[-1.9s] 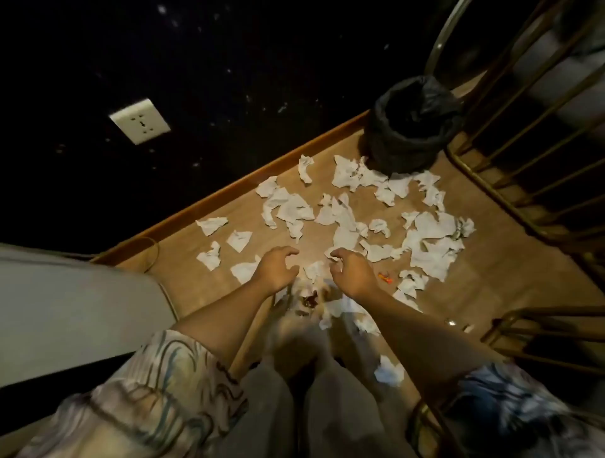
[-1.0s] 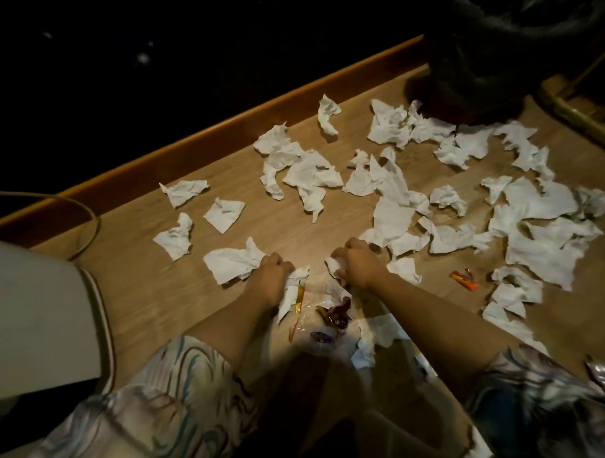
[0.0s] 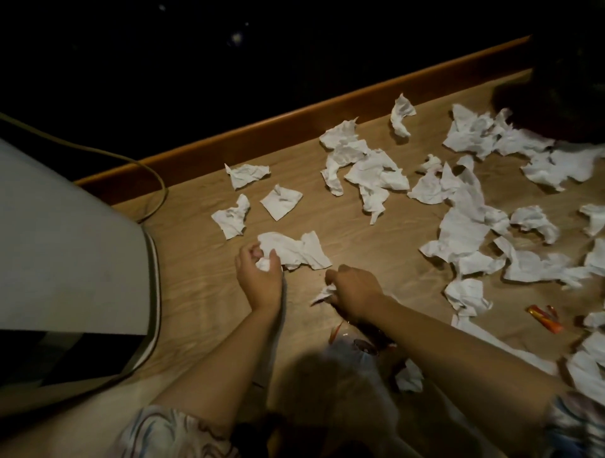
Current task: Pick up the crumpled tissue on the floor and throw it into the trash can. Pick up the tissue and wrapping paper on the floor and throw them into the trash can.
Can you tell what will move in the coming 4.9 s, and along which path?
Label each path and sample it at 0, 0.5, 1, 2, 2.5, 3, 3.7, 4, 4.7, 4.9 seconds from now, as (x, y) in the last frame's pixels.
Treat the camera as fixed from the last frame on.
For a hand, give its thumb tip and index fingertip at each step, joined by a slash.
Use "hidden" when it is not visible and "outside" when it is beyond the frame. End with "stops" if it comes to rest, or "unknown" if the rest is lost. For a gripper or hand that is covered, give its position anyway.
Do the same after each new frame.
crumpled white tissue: (295, 250) (283, 251) (243, 248) (251, 214) (298, 78) (356, 51) outside outside hidden hidden
small crumpled white tissue: (326, 294) (342, 234) (299, 220) (321, 201) (381, 77) (481, 54) outside hidden hidden hidden
square white tissue: (281, 201) (281, 201) (281, 201) (322, 201) (384, 83) (477, 61) outside hidden hidden hidden
left hand: (272, 249)/(263, 245) (272, 253)/(275, 262) (243, 244)/(240, 241) (257, 198)/(259, 198) (328, 75)/(320, 65) (395, 58)/(384, 57) outside outside (420, 217)/(428, 213) (386, 259)/(390, 255)
right hand: (325, 295)/(328, 278) (344, 239)/(332, 229) (278, 214)/(283, 226) (300, 191)/(313, 216) (388, 20)/(374, 54) (491, 7)/(477, 30) outside outside (454, 179)/(443, 183) (416, 235)/(409, 241)

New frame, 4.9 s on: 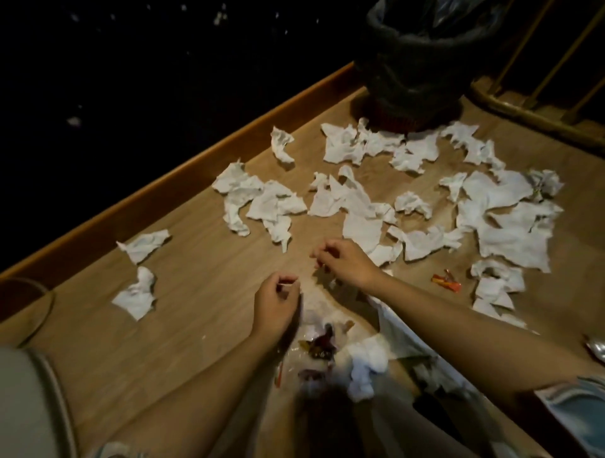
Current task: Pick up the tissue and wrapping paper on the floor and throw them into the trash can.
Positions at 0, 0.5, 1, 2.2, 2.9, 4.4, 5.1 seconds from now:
clear plastic snack wrapper: (317, 348) (341, 365) (319, 341) (363, 304) (420, 365) (437, 266) (411, 255)
crumpled white tissue: (382, 287) (382, 287) (382, 287) (437, 294) (488, 394) (502, 263) (450, 240)
twisted white tissue: (425, 242) (425, 242) (425, 242) (425, 242) (425, 242) (443, 235) (422, 237)
left hand: (298, 283)/(300, 279) (358, 374)/(343, 335) (318, 318)/(323, 323) (386, 290)/(372, 299) (433, 376)/(445, 365) (471, 239)/(450, 254) (436, 235)/(418, 247)
right hand: (316, 252)/(313, 259) (370, 365)/(365, 338) (328, 350)/(331, 331) (433, 297)/(436, 288) (484, 396)/(480, 375) (494, 250)/(503, 253) (444, 238)/(449, 240)

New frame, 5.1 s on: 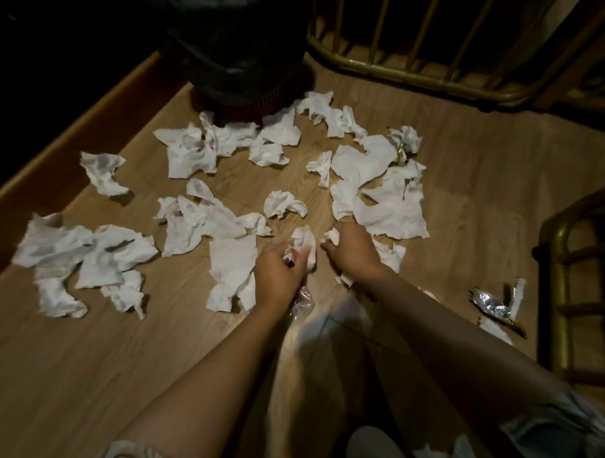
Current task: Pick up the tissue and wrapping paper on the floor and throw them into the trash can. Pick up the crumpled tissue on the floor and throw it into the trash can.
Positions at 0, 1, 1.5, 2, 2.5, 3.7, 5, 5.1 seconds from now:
clear plastic snack wrapper: (295, 269) outside outside outside stops
crumpled white tissue: (332, 237) outside outside hidden hidden hidden hidden hidden
twisted white tissue: (303, 242) outside outside hidden hidden hidden hidden hidden
silver foil wrapper: (497, 306) (497, 306) (497, 306) (497, 306) (497, 306) (497, 306) (480, 310) (461, 306)
long white tissue: (436, 327) (436, 327) (436, 327) (436, 327) (436, 327) (436, 336) (353, 263) (347, 264)
left hand: (308, 244)/(296, 263) outside outside outside (310, 40)/(303, 47) (419, 337)/(436, 339) (378, 285)/(355, 238) (367, 278)/(345, 241)
right hand: (324, 239)/(329, 238) outside outside outside (398, 90)/(386, 94) (470, 418)/(477, 392) (469, 326)/(476, 318) (453, 309)/(459, 312)

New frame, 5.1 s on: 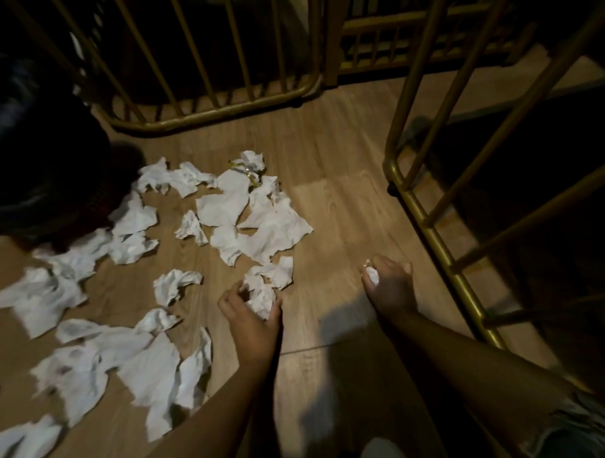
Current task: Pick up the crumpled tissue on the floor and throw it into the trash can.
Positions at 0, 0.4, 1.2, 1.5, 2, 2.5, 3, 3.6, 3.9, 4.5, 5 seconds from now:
silver foil wrapper: (369, 266) (306, 250) (91, 196) outside outside hidden hidden hidden hidden hidden hidden
long white tissue: (259, 299) (232, 320) outside outside outside outside hidden hidden hidden hidden hidden
crumpled white tissue: (275, 274) (261, 282) (107, 193) outside outside outside hidden hidden hidden hidden hidden
large white tissue: (163, 376) (163, 376) (163, 376) (163, 376) (163, 376) (163, 376) (163, 376) (164, 400) (76, 414) (73, 402) (38, 392)
crumpled white tissue: (87, 359) (87, 359) (87, 359) (87, 359) (87, 359) (87, 359) (87, 359) (87, 359) (87, 359) (111, 366) (109, 364)
left hand: (283, 299)/(246, 281) (235, 316)/(240, 305) outside/(19, 220) outside outside outside (44, 359)/(54, 350) (163, 400)/(161, 366) (66, 384)/(87, 401) (109, 390)/(87, 378) (51, 381)/(46, 358)
right hand: (364, 273)/(369, 272) (270, 296)/(251, 275) (39, 218)/(98, 192) outside outside outside (43, 342)/(74, 352) (175, 401)/(182, 378) (161, 329)/(146, 339) (164, 353)/(169, 339) (160, 290)/(158, 264)

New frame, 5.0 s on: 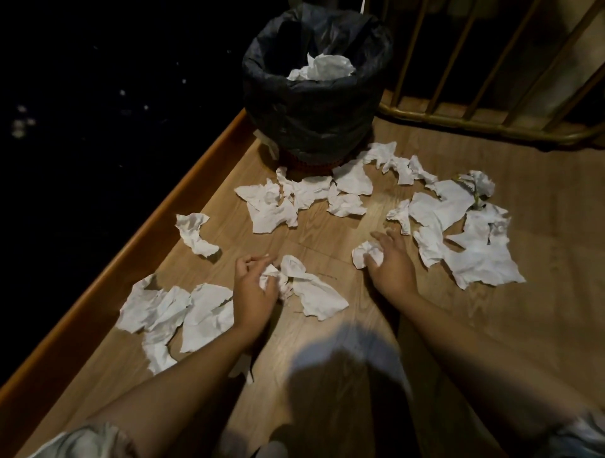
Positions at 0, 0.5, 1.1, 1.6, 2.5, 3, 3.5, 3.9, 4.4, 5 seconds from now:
large white tissue: (272, 279) (271, 288) (256, 271) (231, 102) (301, 32) (281, 45) hidden hidden hidden hidden
crumpled white tissue: (310, 288) (305, 294) (311, 273) (298, 95) (328, 19) hidden hidden hidden hidden hidden
small crumpled white tissue: (367, 254) (342, 285) (312, 273) (295, 93) (329, 15) hidden hidden hidden hidden hidden
crumpled white tissue: outside outside outside outside outside outside outside outside (131, 432) hidden
left hand: (272, 275)/(275, 255) (284, 289)/(273, 275) (264, 242)/(267, 258) (250, 86)/(252, 90) (282, 52)/(275, 27) (159, 191)/(163, 177) (59, 433)/(48, 420) outside outside (207, 357)/(185, 339)
right hand: (367, 254)/(373, 232) (330, 285)/(333, 280) (294, 267)/(304, 273) (309, 34)/(286, 72) outside (139, 116)/(160, 144) (16, 371)/(44, 380) outside (119, 447)/(94, 436) (163, 313)/(148, 295)

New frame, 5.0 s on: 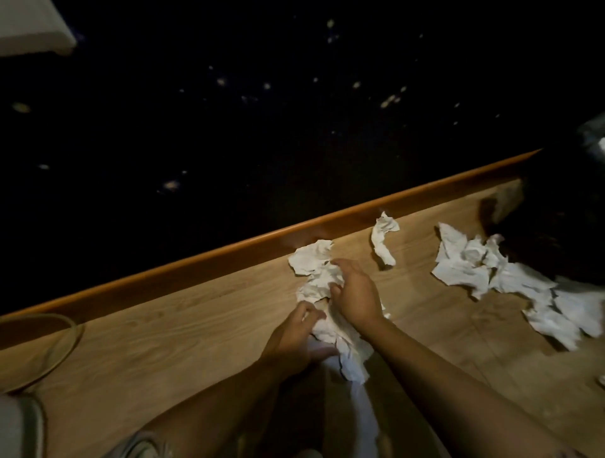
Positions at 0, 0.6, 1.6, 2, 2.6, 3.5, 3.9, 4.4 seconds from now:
crumpled white tissue: (239, 351) (293, 332) (300, 269) (307, 288) (317, 316) (493, 199) outside outside
long crumpled white tissue: (320, 281) (314, 292) (387, 273) (399, 305) (412, 304) (534, 209) outside outside
large crumpled white tissue: (342, 345) (342, 349) (354, 364) (356, 353) (309, 315) (459, 201) outside outside
left hand: (339, 343)/(327, 311) (323, 340)/(303, 325) (310, 260)/(304, 259) (376, 375)/(374, 322) (322, 316)/(324, 316) (486, 206)/(491, 196) outside outside
right hand: (333, 282)/(331, 259) (322, 295)/(335, 284) (395, 265)/(388, 267) (379, 308)/(400, 287) (397, 304)/(411, 300) (561, 228)/(546, 212) outside outside

